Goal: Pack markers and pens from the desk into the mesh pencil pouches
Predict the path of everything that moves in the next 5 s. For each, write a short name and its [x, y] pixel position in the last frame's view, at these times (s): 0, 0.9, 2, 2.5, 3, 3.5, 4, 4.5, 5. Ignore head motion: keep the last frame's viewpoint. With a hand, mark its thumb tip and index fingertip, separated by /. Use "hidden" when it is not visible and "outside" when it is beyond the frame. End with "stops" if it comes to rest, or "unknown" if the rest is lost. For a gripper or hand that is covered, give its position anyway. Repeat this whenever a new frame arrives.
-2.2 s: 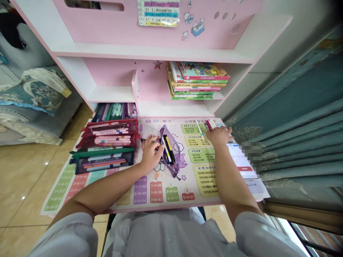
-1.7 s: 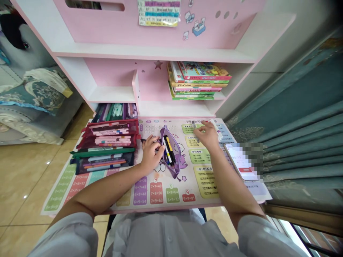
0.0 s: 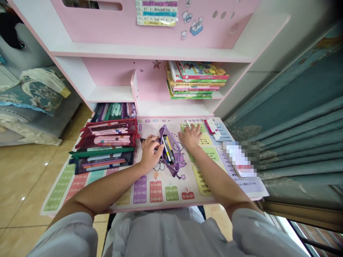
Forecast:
white marker with green cap: [189, 127] hidden [167, 149] [167, 153] stops
pink marker: [208, 128] [208, 128] [208, 128] [208, 128] [207, 126] [207, 126] [186, 128] [167, 145] [167, 147]

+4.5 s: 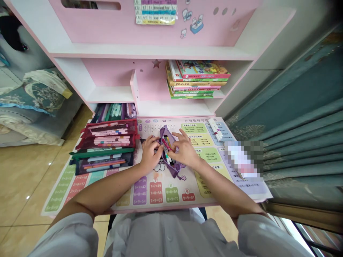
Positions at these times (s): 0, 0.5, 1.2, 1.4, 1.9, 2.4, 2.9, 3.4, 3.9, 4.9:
white marker: [213, 126] [213, 126] [213, 126] [213, 126] [211, 124] [207, 125] [174, 142] [167, 148] stops
right hand: [171, 152]/[174, 155] [170, 144]/[174, 148] [210, 131]/[213, 130] [212, 132]/[214, 130] [212, 130]/[217, 129] [207, 128]/[208, 128] [178, 144]/[180, 147] [168, 148]/[171, 151] [166, 146]/[172, 149] [215, 131]/[219, 130]

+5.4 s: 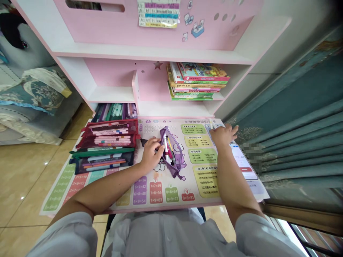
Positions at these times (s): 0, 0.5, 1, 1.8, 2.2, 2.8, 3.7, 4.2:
slim white pen: [212, 126] [179, 135] [170, 145] [172, 148] [172, 148] [172, 148] hidden hidden
white marker with dark label: [217, 128] [217, 128] [217, 128] [217, 128] [217, 128] [213, 127] [172, 144] [170, 144]
right hand: [212, 131]/[214, 130] [181, 142]/[184, 145] [171, 152]/[176, 156] [179, 139]/[182, 142] [214, 131]/[219, 128] [213, 132]/[219, 131] [176, 152]/[180, 157] [171, 151]/[176, 155]

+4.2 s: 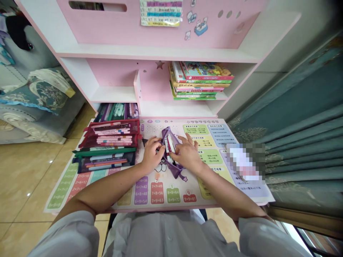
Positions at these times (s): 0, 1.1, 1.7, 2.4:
white marker with dark label: [171, 145] [170, 157] hidden hidden
left hand: [163, 146]/[162, 151] [160, 146]/[162, 150] [188, 145]/[186, 151] [186, 146]/[186, 149]
right hand: [173, 152]/[177, 156] [189, 147]/[190, 150] [190, 150]/[193, 155] [191, 151]/[193, 155]

